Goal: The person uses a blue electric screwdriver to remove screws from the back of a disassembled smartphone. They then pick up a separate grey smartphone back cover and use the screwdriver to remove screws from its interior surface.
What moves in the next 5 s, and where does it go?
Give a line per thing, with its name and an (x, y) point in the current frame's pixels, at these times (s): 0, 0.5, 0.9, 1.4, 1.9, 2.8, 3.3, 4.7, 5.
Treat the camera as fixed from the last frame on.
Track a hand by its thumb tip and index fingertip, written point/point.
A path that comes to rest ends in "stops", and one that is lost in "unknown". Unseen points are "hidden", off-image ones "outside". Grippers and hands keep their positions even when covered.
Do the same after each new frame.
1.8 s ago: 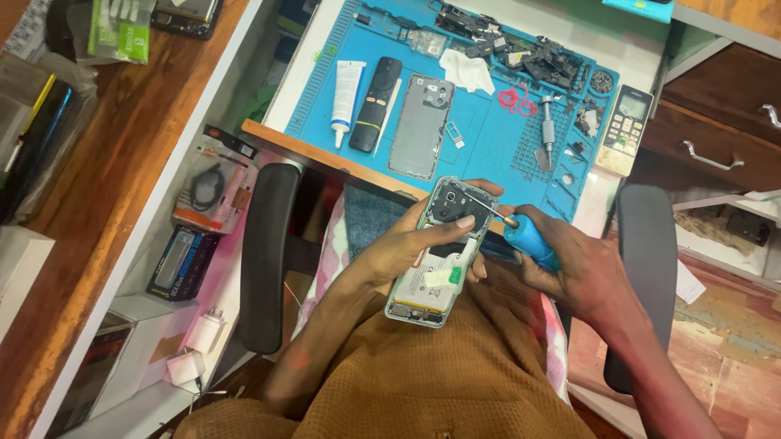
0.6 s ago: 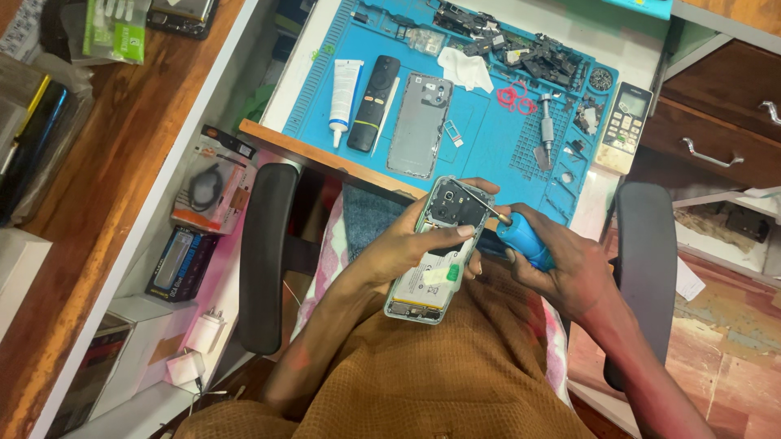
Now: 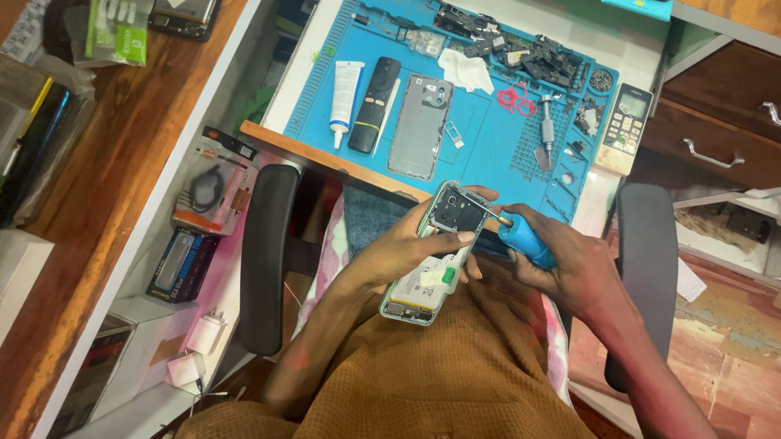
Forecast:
opened smartphone with exposed battery: (434, 254) (442, 264) (451, 248) (439, 182) (398, 179) (459, 225) (461, 222) (471, 214) (473, 212)
blue electric screwdriver: (521, 237) (554, 228) (558, 221) (532, 237) (508, 238) (496, 234) (511, 228) (527, 238) (532, 238)
left hand: (476, 238)/(494, 198) (448, 199)/(490, 177) (396, 158)/(493, 168) (449, 186)/(439, 144) (388, 174)/(408, 147) (483, 208)/(442, 154) (489, 214)/(446, 157) (500, 264)/(475, 153) (504, 262)/(471, 159)
right hand: (512, 257)/(513, 207) (530, 241)/(534, 200) (532, 241)/(538, 195) (486, 245)/(525, 208) (463, 259)/(506, 208) (475, 274)/(481, 201) (465, 278)/(493, 195) (463, 281)/(515, 203) (469, 277)/(522, 204)

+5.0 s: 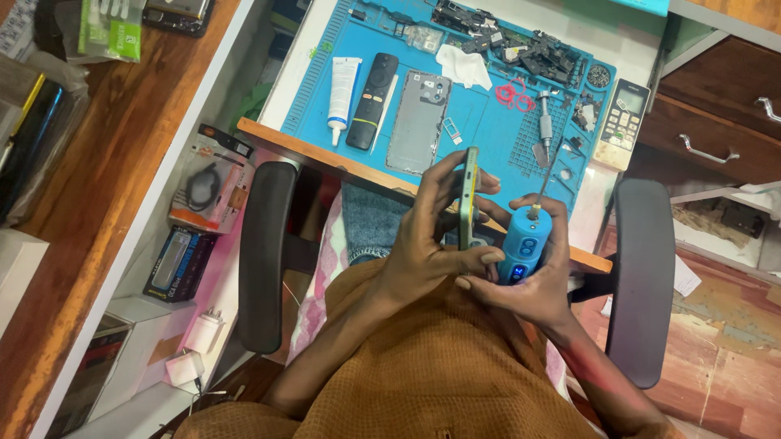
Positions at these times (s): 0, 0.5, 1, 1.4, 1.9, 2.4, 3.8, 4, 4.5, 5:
opened smartphone with exposed battery: (467, 212) (375, 203) (332, 212) (347, 224) (345, 233) (360, 208) (355, 194) (355, 190) (365, 192) (355, 196)
blue electric screwdriver: (526, 238) (508, 251) (457, 290) (463, 280) (486, 267) (484, 261) (489, 252) (490, 248) (500, 239) (484, 255)
left hand: (498, 262)/(464, 159) (379, 217)/(362, 129) (376, 191)/(368, 139) (391, 195)/(394, 174) (397, 206)/(396, 185) (396, 185)/(418, 158) (393, 185)/(406, 156) (390, 181)/(403, 150) (394, 176)/(419, 150) (390, 186)/(373, 151)
right hand: (464, 277)/(516, 204) (491, 266)/(497, 217) (459, 295)/(430, 257) (462, 284)/(439, 248) (484, 261)/(469, 229) (474, 274)/(464, 228) (476, 267)/(475, 226) (477, 264)/(475, 225) (491, 246)/(486, 218) (472, 270)/(467, 230)

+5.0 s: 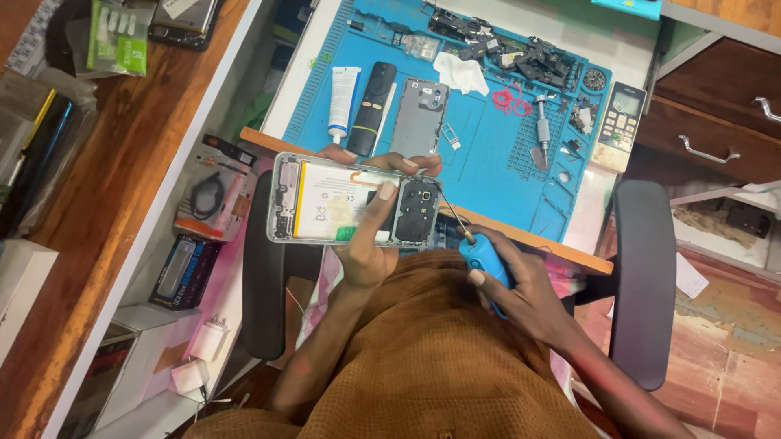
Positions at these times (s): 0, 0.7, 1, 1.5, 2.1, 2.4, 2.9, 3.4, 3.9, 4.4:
opened smartphone with exposed battery: (354, 201) (357, 200) (357, 196) (362, 193) (364, 192) (362, 191) (367, 191) stops
left hand: (388, 191)/(371, 156) (397, 183)/(366, 154) (394, 184)/(366, 155) (399, 183)/(373, 148) (394, 186)/(382, 144) (394, 186)/(378, 146) (398, 187)/(402, 158) (400, 188)/(388, 150) stops
right hand: (470, 273)/(465, 233) (468, 268)/(467, 230) (470, 267)/(469, 228) (472, 268)/(472, 228) (482, 272)/(481, 226) (481, 273)/(478, 228) (476, 269)/(475, 224) (472, 270)/(471, 227) (473, 276)/(468, 235) (476, 276)/(471, 234)

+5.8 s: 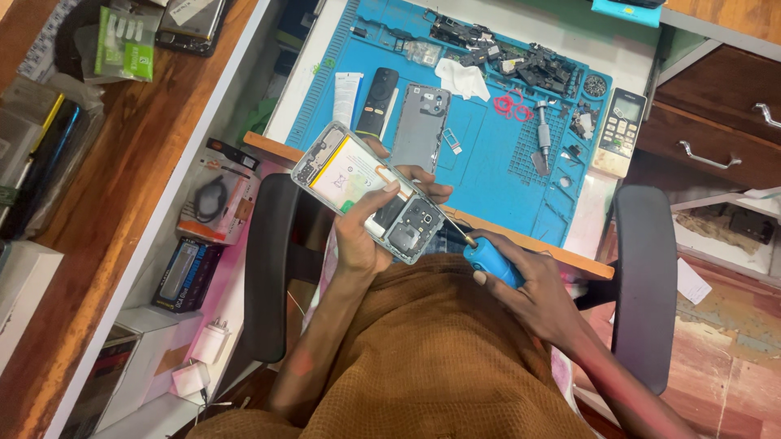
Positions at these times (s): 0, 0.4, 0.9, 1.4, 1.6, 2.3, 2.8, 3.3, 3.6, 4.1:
opened smartphone with exposed battery: (369, 191) (379, 196) (392, 200) (405, 207) (413, 217) (439, 228) (505, 206) stops
blue electric screwdriver: (487, 257) (485, 255) (484, 254) (509, 244) (517, 238) (535, 242) (582, 147) (522, 143) (523, 143) (544, 137)
left hand: (390, 186)/(392, 154) (400, 192)/(400, 150) (412, 205)/(414, 157) (424, 195)/(441, 157) (424, 190)/(459, 168) (439, 216)/(453, 175) (462, 219)/(466, 202) (476, 225)/(448, 171) (477, 228)/(444, 176) (473, 210)/(454, 170)
right hand: (475, 277)/(473, 236) (472, 273)/(472, 235) (471, 271)/(474, 233) (491, 252)/(494, 213) (501, 251)/(509, 207) (500, 259)/(517, 217) (539, 168)/(559, 131) (504, 155)/(526, 134) (501, 154)/(527, 141) (517, 145)/(538, 137)

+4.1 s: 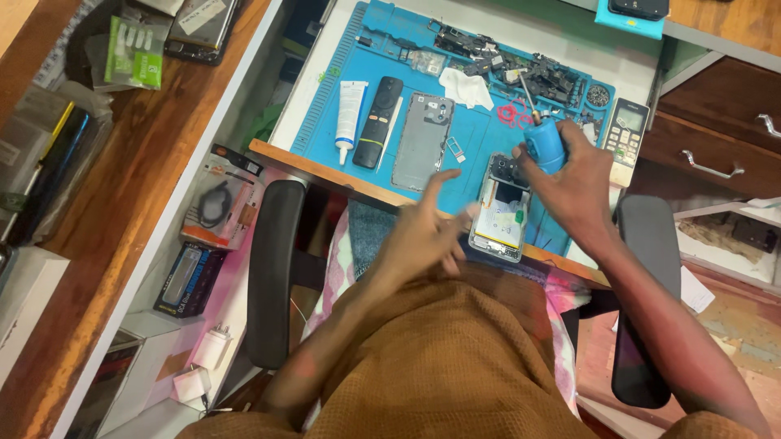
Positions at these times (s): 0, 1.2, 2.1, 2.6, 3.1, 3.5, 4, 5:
blue electric screwdriver: (544, 143) (567, 155) (557, 158) (530, 187) (473, 234) stops
grey smartphone back cover: (422, 141) (447, 144) (456, 140) (426, 91) (410, 112) (396, 111) (390, 118) (384, 129)
left hand: (474, 215)/(455, 175) (429, 136)/(410, 112) (453, 175)/(425, 146) (434, 115)/(436, 80) (413, 104)/(431, 81) (415, 102)/(426, 89) (411, 108)/(420, 96) (399, 113)/(433, 112)
right hand: (518, 151)/(539, 143) (538, 173)/(561, 154) (530, 176)/(553, 155) (520, 191)/(507, 165) (460, 243)/(451, 210) (458, 242)/(451, 217) (459, 242)/(452, 222) (457, 242)/(456, 216)

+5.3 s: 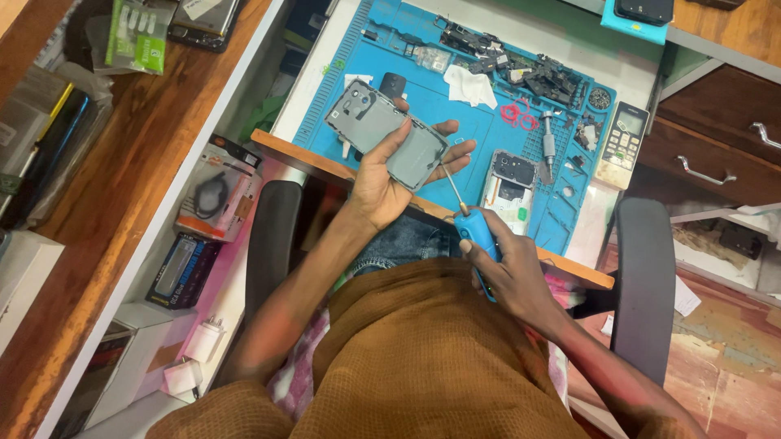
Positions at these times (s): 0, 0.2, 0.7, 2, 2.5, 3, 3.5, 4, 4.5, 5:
blue electric screwdriver: (476, 235) (477, 234) (469, 238) (476, 235) (468, 246) (467, 247) (474, 244) (472, 245) (464, 248) (458, 252)
grey smartphone back cover: (387, 135) (382, 133) (375, 130) (380, 155) (379, 178) (382, 185) (383, 161) (379, 144) (373, 139) (372, 140)
left hand: (401, 118)/(429, 117) (405, 121)/(426, 113) (401, 124)/(407, 108) (443, 163)/(407, 124) (452, 172)/(451, 139) (453, 175)/(453, 140) (452, 171)/(453, 136) (416, 156)/(414, 128) (383, 135)/(406, 125) (383, 135)/(401, 122)
right hand: (463, 242)/(459, 213) (463, 241)/(461, 213) (457, 250)/(457, 219) (460, 242)/(462, 211) (452, 248)/(453, 220) (452, 250)/(454, 219) (458, 246)/(460, 217) (458, 255)/(456, 230) (451, 253)/(450, 228) (446, 261)/(444, 237)

